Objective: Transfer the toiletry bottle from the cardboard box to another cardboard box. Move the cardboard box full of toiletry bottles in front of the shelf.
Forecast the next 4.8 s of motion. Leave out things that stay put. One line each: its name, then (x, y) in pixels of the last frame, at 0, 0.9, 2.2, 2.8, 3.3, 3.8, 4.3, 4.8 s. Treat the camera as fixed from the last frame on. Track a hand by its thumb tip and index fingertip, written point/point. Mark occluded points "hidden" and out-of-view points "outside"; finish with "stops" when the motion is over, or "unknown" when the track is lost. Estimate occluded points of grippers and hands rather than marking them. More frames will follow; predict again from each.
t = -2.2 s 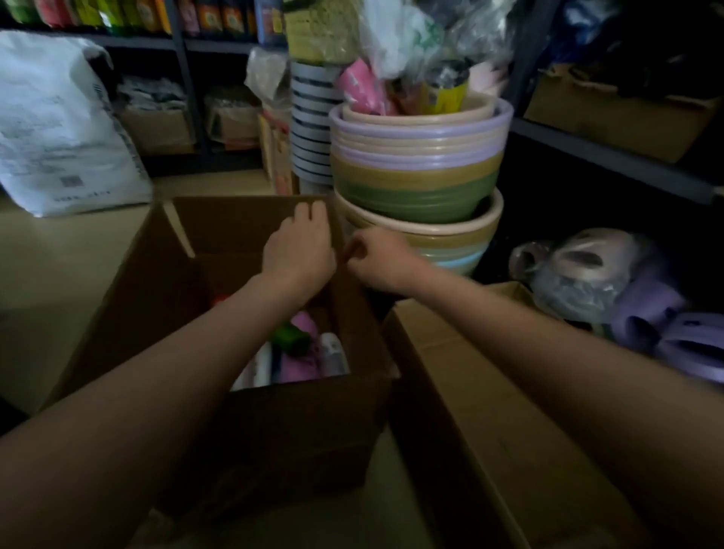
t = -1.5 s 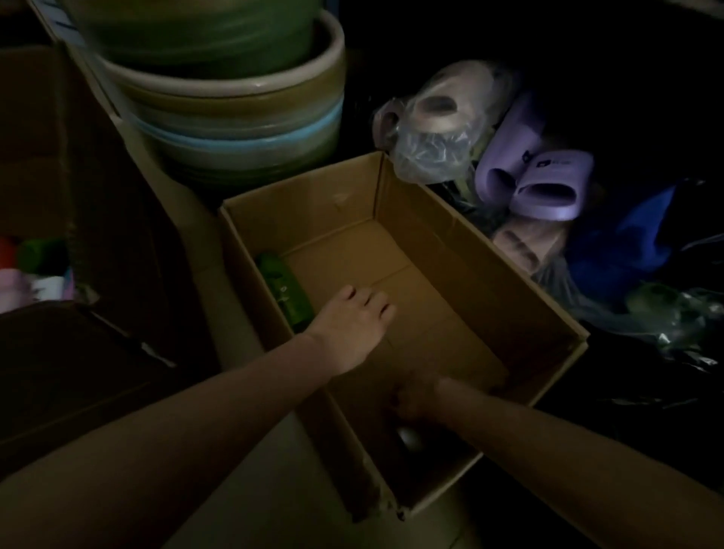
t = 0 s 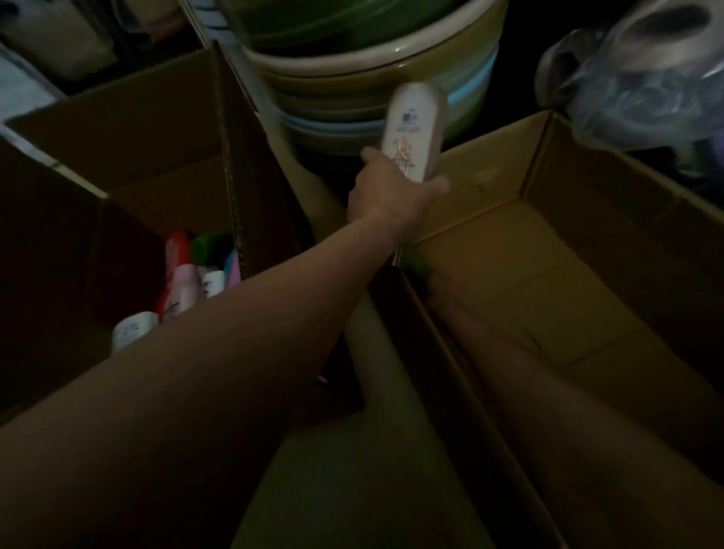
large cardboard box with red print: (158, 238) (158, 238) (55, 196) (123, 230) (12, 219) hidden hidden hidden
green bottle: (414, 269) (187, 221) (205, 186) stops
beige bottle: (409, 147) (104, 270) (143, 274) stops
left hand: (444, 174)/(383, 153) (144, 246)/(74, 241) outside (18, 271)/(29, 289) outside unknown
right hand: (419, 293)/(431, 281) (103, 226)/(152, 201) (112, 208)/(133, 155) (213, 194)/(241, 202) (155, 149)/(196, 160) unknown

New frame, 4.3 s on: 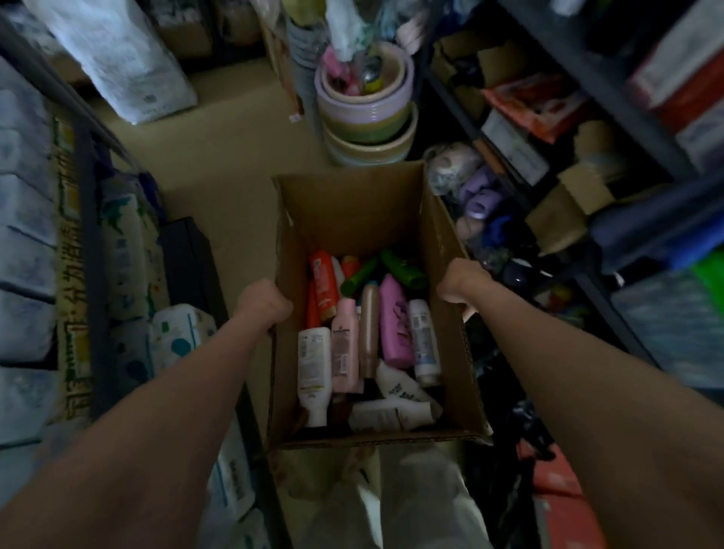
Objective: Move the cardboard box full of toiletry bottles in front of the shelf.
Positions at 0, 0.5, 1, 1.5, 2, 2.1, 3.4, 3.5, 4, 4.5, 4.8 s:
large cardboard box with red print: (368, 311) (510, 544) outside outside hidden hidden hidden hidden hidden hidden hidden
left hand: (286, 302)/(281, 310) (412, 520)/(415, 547) outside outside unknown
right hand: (445, 293)/(447, 287) outside outside outside unknown

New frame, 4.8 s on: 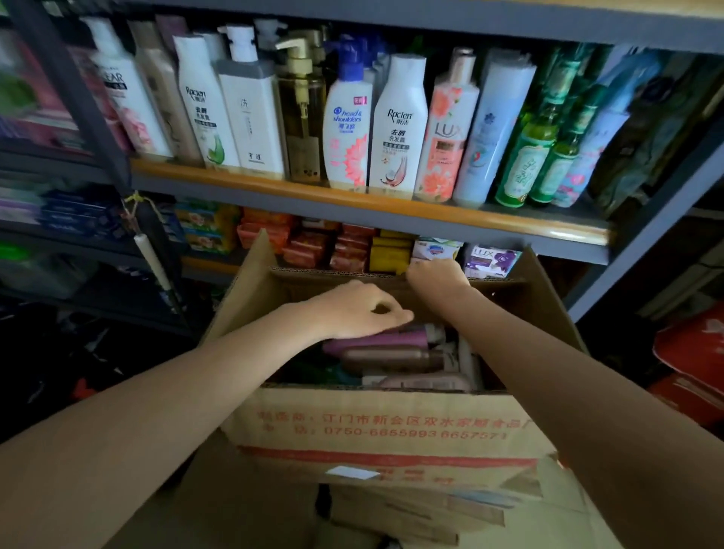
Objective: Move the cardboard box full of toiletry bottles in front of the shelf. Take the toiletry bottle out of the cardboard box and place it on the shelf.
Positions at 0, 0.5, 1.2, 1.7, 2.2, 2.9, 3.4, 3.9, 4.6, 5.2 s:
large cardboard box with red print: (390, 368) (402, 357) stops
bright pink Rejoice bottle: (379, 341) (379, 341) (379, 341) (379, 341) (379, 342) (406, 289) outside outside outside outside
left hand: (412, 313)/(406, 312) (368, 252)/(383, 247) (370, 246)/(386, 217) (343, 311)/(362, 285) (334, 319)/(350, 300) (370, 279)/(347, 325) outside outside outside outside
right hand: (429, 273)/(416, 270) (447, 253)/(434, 247) (440, 242)/(432, 233) (410, 279)/(408, 275) (366, 352)/(374, 334) (397, 302)/(406, 290) outside outside outside outside

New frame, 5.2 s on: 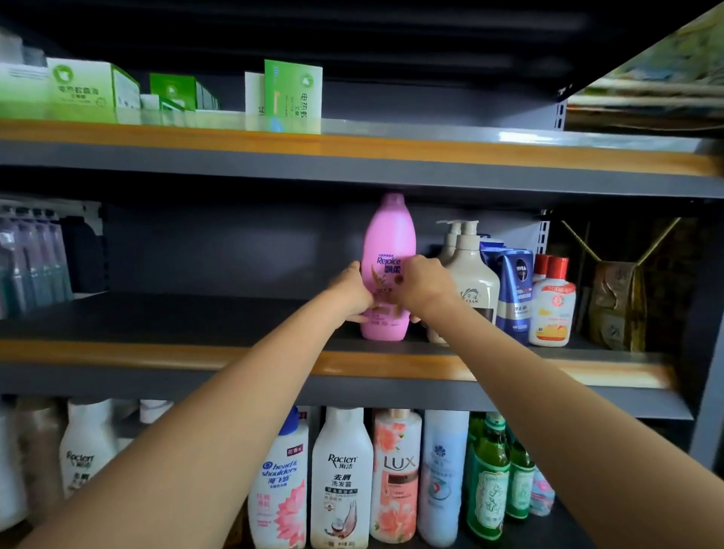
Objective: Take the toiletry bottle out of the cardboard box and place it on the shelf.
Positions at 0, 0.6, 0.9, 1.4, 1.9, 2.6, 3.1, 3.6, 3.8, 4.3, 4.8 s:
pale pink bottle: outside outside outside outside outside outside outside (312, 461) (323, 292) (314, 260) (314, 274)
left hand: (382, 304)/(373, 277) (373, 297)/(369, 279) (365, 302)/(375, 272) (356, 279)/(369, 244) outside outside outside (368, 489)/(361, 426) (351, 338)/(332, 293) (323, 298)/(329, 277) (310, 310)/(314, 273)
right hand: (390, 296)/(398, 292) (393, 302)/(392, 302) (400, 286)/(393, 277) (389, 283)/(389, 270) outside outside outside (295, 371)/(313, 381) (292, 226)/(320, 238) (288, 216)/(315, 224) (316, 307)/(323, 289)

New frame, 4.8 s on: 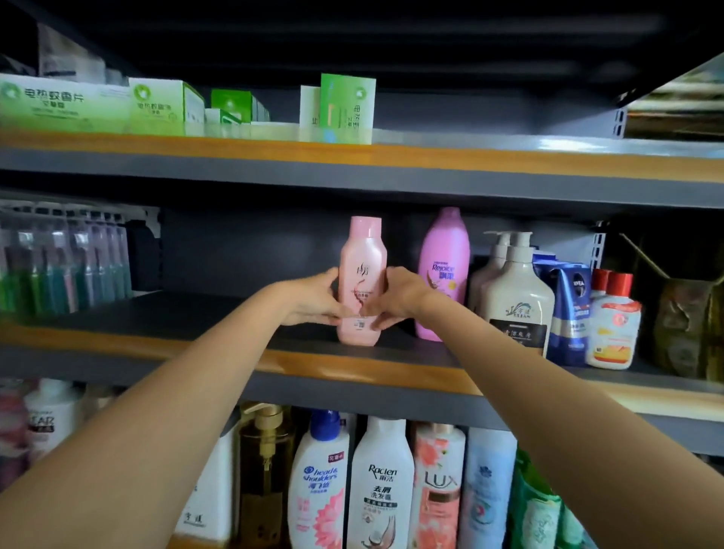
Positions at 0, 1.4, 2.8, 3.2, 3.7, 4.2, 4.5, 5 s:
pale pink bottle: (362, 282) (345, 276) hidden (342, 266) stops
white Racien bottle with coconut label: hidden hidden outside (344, 540) (300, 253) (284, 281) (291, 276) (292, 268)
left hand: (355, 317)/(359, 281) (329, 291)/(334, 255) outside outside/(350, 539) (287, 292)/(292, 255) (235, 298)/(250, 287) (237, 302)/(253, 305) (249, 312)/(274, 315)
right hand: (361, 315)/(367, 297) (368, 292)/(368, 299) outside (383, 415)/(386, 384) (282, 307)/(304, 248) (274, 312)/(287, 294) (285, 307)/(288, 297) (303, 291)/(303, 274)

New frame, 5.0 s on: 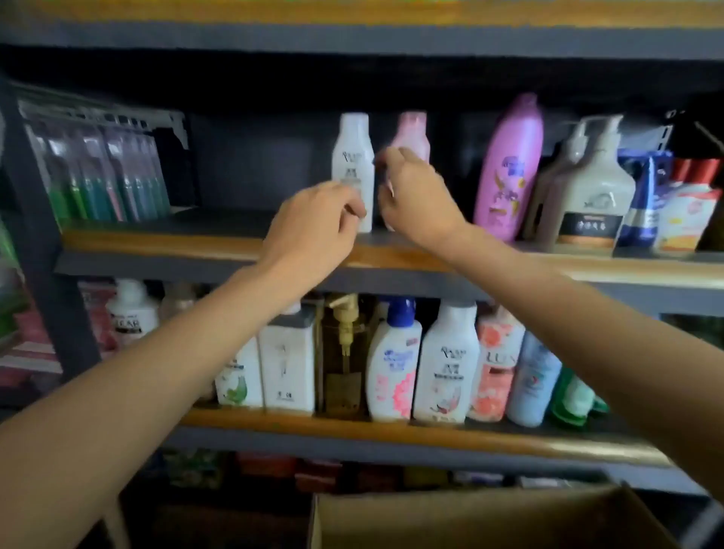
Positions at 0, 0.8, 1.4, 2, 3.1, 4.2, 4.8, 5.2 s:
beige bottle: hidden outside (510, 451) (531, 146) (425, 174) stops
white Racien bottle with aloe label: outside outside outside hidden hidden outside (452, 396) (440, 211)
left hand: (345, 203)/(365, 208) outside (471, 470)/(482, 435) (434, 205)/(442, 168) (396, 210)/(408, 209) outside (440, 390)/(447, 373) (436, 228)/(436, 190)
right hand: (385, 185)/(380, 169) outside (537, 370)/(505, 388) (487, 214)/(503, 185) (442, 181)/(448, 182) outside (479, 306)/(450, 364) (418, 253)/(428, 205)

